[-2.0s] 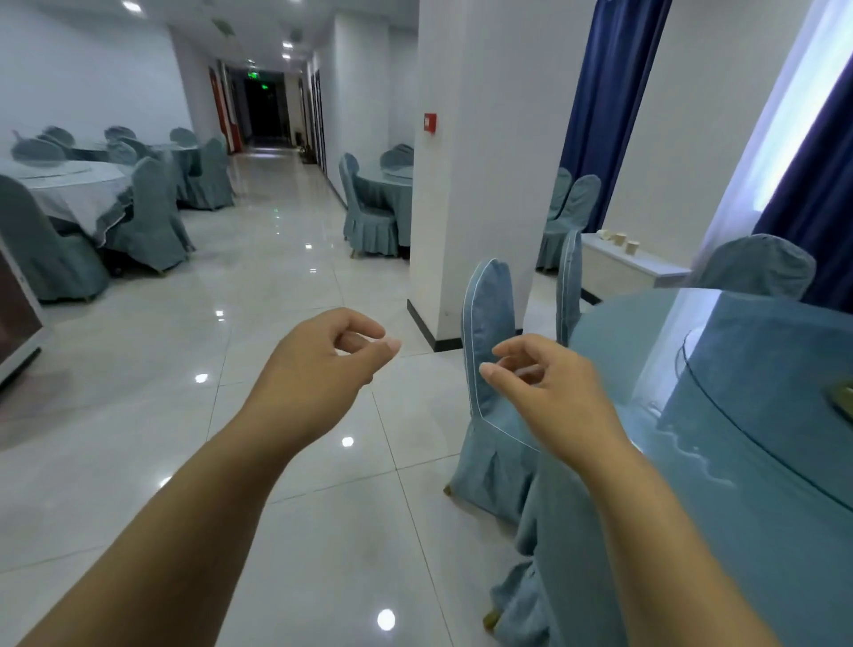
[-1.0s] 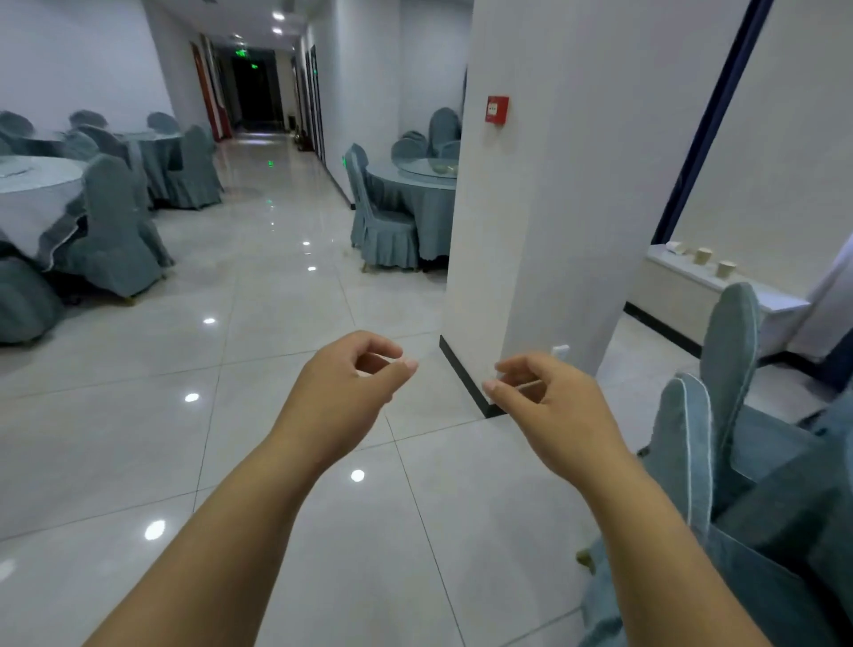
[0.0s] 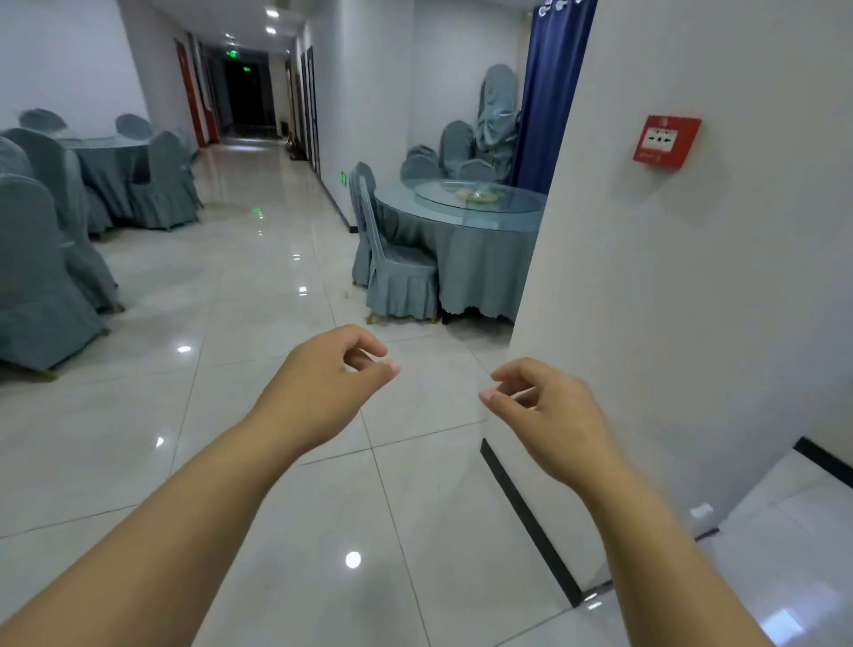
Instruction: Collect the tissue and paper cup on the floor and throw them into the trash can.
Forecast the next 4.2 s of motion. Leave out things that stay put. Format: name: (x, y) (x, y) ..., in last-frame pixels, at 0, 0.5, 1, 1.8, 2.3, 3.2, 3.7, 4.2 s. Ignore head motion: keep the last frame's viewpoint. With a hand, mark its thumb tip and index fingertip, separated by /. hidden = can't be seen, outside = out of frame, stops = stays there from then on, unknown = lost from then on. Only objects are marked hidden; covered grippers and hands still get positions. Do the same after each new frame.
white paper cup: hidden hidden hidden (345, 295) (345, 295) (345, 295) (344, 296) (330, 259)
left hand: (398, 354)/(389, 351) (327, 232)/(323, 234) (298, 189)/(295, 191) (291, 187)/(289, 189) (303, 196)/(302, 198) (320, 255)/(320, 257) (323, 276)/(323, 277) (316, 246)/(316, 247)
right hand: (482, 388)/(489, 379) (376, 244)/(381, 241) (348, 206)/(355, 207) (325, 193)/(329, 194) (325, 203)/(328, 205) (333, 267)/(338, 267) (340, 289)/(341, 287) (321, 251)/(329, 251)

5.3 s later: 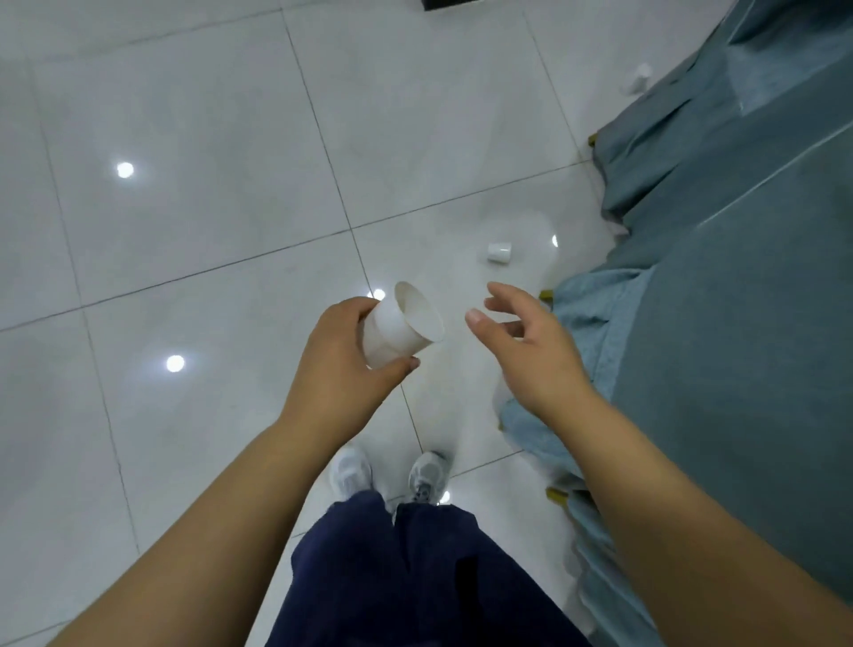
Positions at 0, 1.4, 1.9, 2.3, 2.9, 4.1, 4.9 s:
white paper cup: (399, 326) (454, 220) (475, 187) (532, 58) outside outside outside
white paper cup: (498, 252) (499, 251) (523, 209) (587, 77) outside outside outside
left hand: (420, 358)/(390, 305) (459, 221)/(458, 201) (482, 185)/(483, 164) (548, 45)/(547, 21) outside outside outside
right hand: (472, 308)/(487, 275) (500, 246)/(511, 252) (523, 210)/(526, 214) (585, 72)/(599, 64) outside outside outside

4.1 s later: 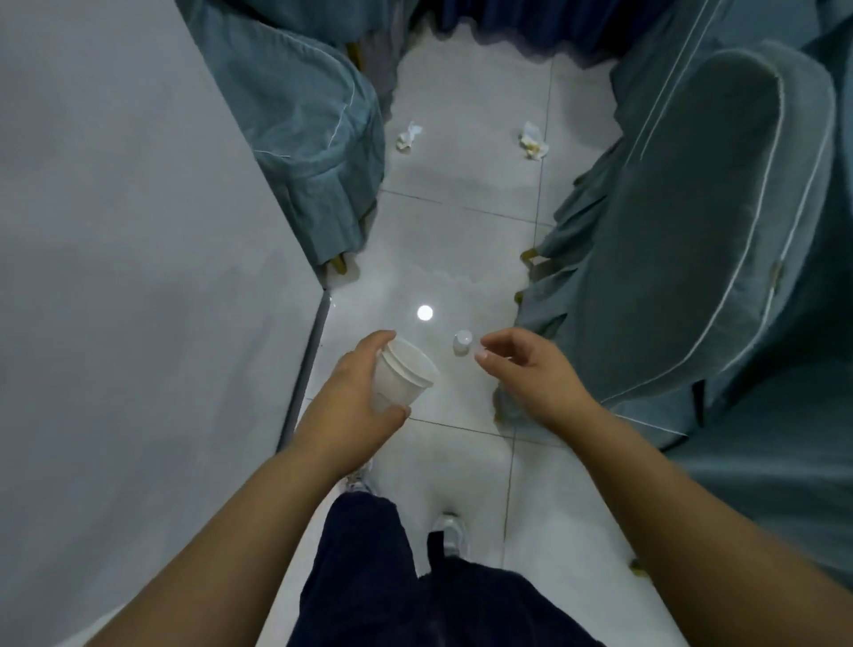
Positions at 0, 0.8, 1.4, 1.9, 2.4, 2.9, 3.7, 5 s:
white paper cup: (397, 380) (413, 290) (414, 317) (415, 292) (413, 201) (431, 77) outside outside
white paper cup: (408, 363) (419, 283) (419, 313) (421, 287) (421, 193) (442, 64) outside outside
white paper cup: (462, 341) (462, 341) (459, 337) (458, 309) (477, 195) (513, 83) outside outside
left hand: (412, 404)/(396, 328) (418, 299)/(414, 267) (417, 329)/(418, 303) (417, 303)/(419, 275) (420, 217)/(415, 174) (441, 100)/(433, 37) outside (464, 16)/outside
right hand: (477, 350)/(479, 340) (465, 319)/(476, 318) (454, 339)/(467, 331) (458, 299)/(467, 289) (473, 181)/(481, 181) (506, 69)/(518, 64) outside (486, 12)/(488, 16)

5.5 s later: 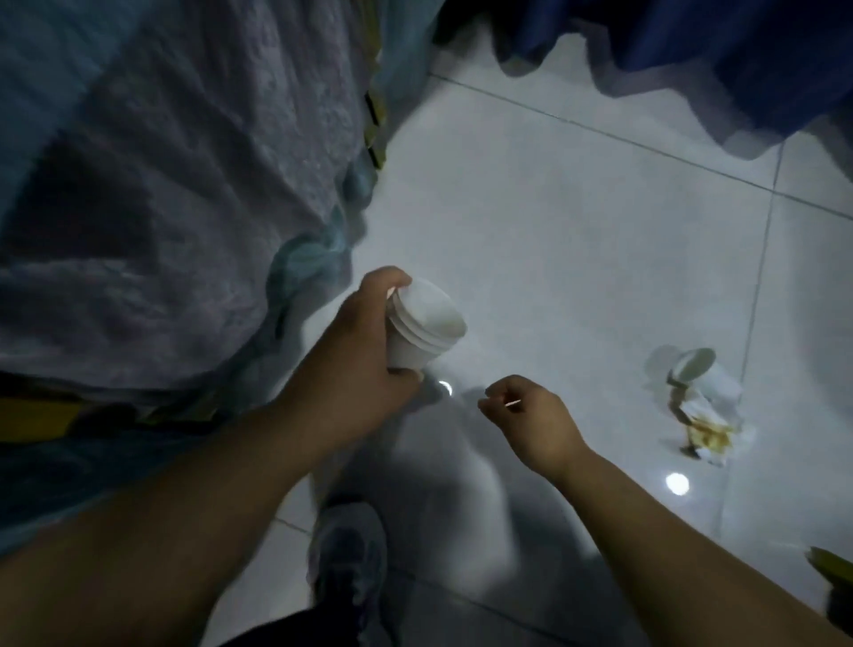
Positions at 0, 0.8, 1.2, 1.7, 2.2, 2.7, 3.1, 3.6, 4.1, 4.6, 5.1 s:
white paper cup: (413, 343) (396, 278) (394, 284) (449, 289) (583, 329) (626, 375) (627, 384) (618, 373) (672, 361) outside hidden
white paper cup: (421, 331) (400, 269) (399, 276) (455, 281) (592, 322) (634, 367) (636, 376) (626, 365) (683, 354) outside hidden
white paper cup: (431, 312) (406, 256) (407, 265) (463, 269) (604, 311) (645, 356) (647, 366) (636, 356) (697, 345) outside hidden
white paper cup: (705, 374) (705, 374) (705, 374) (705, 374) (705, 374) (705, 374) (705, 374) (684, 370) (740, 371) outside hidden
crumpled white tissue: (379, 351) (379, 351) (369, 353) (450, 378) (668, 400) (678, 418) (684, 432) (710, 441) (743, 451) hidden hidden
left hand: (422, 369)/(416, 281) (399, 296)/(396, 237) (395, 298)/(399, 241) (450, 306)/(455, 245) (583, 346)/(601, 283) (622, 391)/(643, 330) (623, 399)/(646, 342) (615, 388)/(635, 331) (662, 377)/(705, 325) outside unknown
right hand: (480, 398)/(485, 402) (445, 360)/(446, 357) (373, 369)/(372, 340) (463, 395)/(462, 370) (651, 404)/(685, 399) (673, 428)/(706, 421) (687, 448)/(690, 425) (682, 380)/(705, 350) (741, 368)/(771, 377) unknown

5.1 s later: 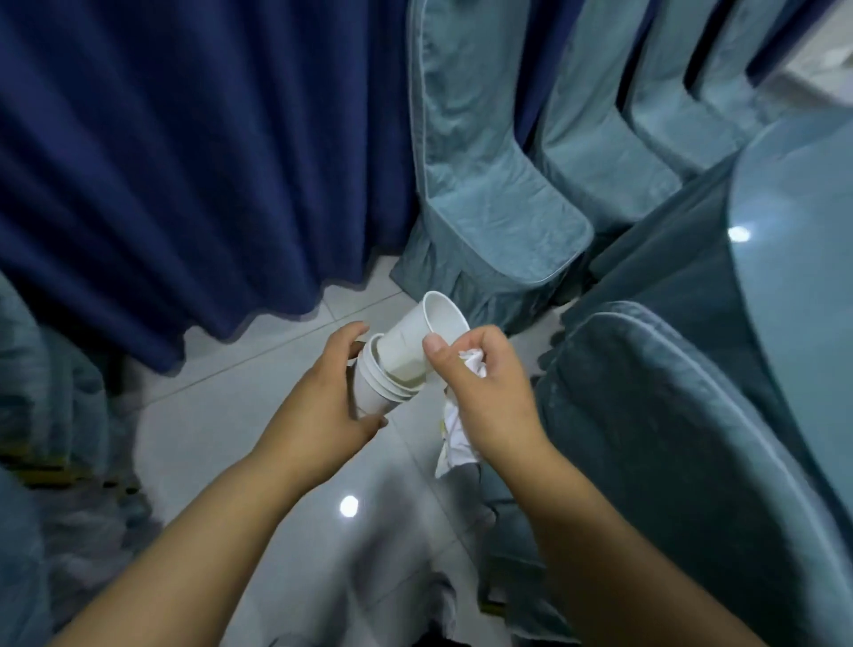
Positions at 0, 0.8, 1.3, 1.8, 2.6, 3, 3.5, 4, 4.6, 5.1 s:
white paper cup: (375, 394) outside hidden hidden hidden hidden hidden hidden hidden hidden
white paper cup: (382, 382) outside hidden hidden hidden hidden hidden hidden hidden hidden
white paper cup: (389, 371) outside hidden hidden hidden hidden hidden hidden hidden hidden
white paper cup: (420, 337) outside hidden hidden hidden hidden hidden hidden hidden hidden

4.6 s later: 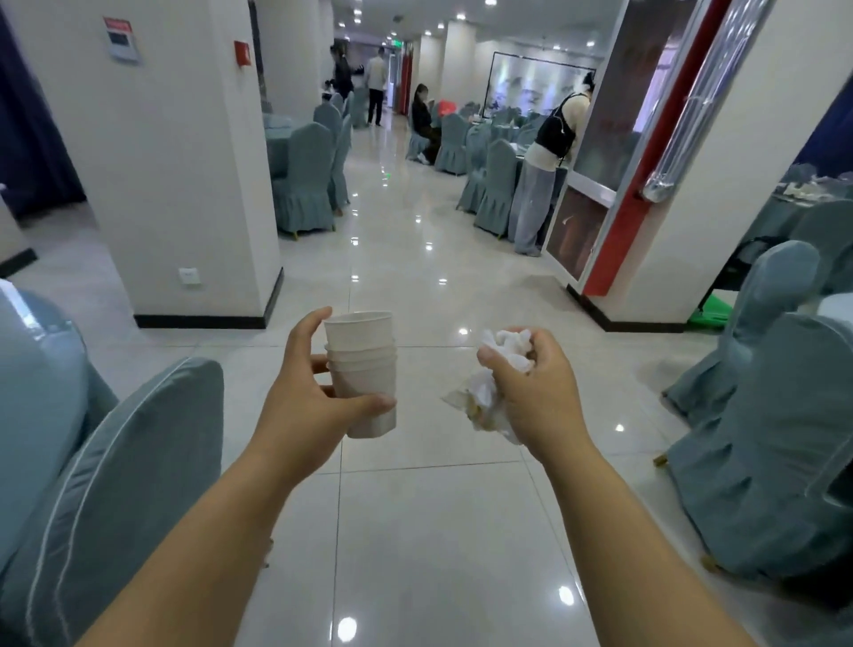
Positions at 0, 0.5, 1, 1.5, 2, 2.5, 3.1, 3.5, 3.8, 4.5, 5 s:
white paper cup: (365, 394) (395, 247) (398, 191) (391, 154) (379, 128) (386, 123) (364, 109) (366, 108) (367, 103) stops
white paper cup: (363, 364) (393, 233) (396, 181) (390, 147) (378, 122) (385, 119) (363, 105) (364, 105) (365, 99) stops
white paper cup: (361, 354) (393, 228) (396, 177) (389, 144) (377, 120) (384, 117) (362, 104) (364, 103) (365, 98) stops
white paper cup: (360, 331) (392, 216) (395, 169) (388, 138) (376, 114) (383, 113) (361, 100) (363, 100) (364, 95) stops
crumpled white tissue: (493, 376) (453, 241) (452, 193) (431, 156) (411, 134) (412, 126) (387, 110) (386, 110) (384, 103) (375, 98) (376, 97)
yellow-stained crumpled tissue: (482, 411) (452, 260) (451, 207) (431, 166) (410, 142) (411, 133) (386, 115) (386, 115) (384, 108) (375, 103) (376, 101)
left hand: (389, 397)/(331, 305) (409, 248)/(375, 202) (407, 190)/(383, 160) (398, 153)/(379, 131) (385, 127)/(369, 109) (391, 123)/(377, 109) (368, 109)/(356, 97) (369, 106)/(358, 97) (369, 102)/(359, 92) stops
right hand: (482, 348)/(496, 339) (448, 225)/(454, 222) (447, 184)/(452, 182) (427, 147)/(430, 147) (409, 126)/(412, 128) (410, 120)/(412, 121) (384, 104)/(386, 105) (384, 104)/(386, 105) (382, 98)/(383, 99) (373, 94)/(375, 95) (375, 93)/(376, 94)

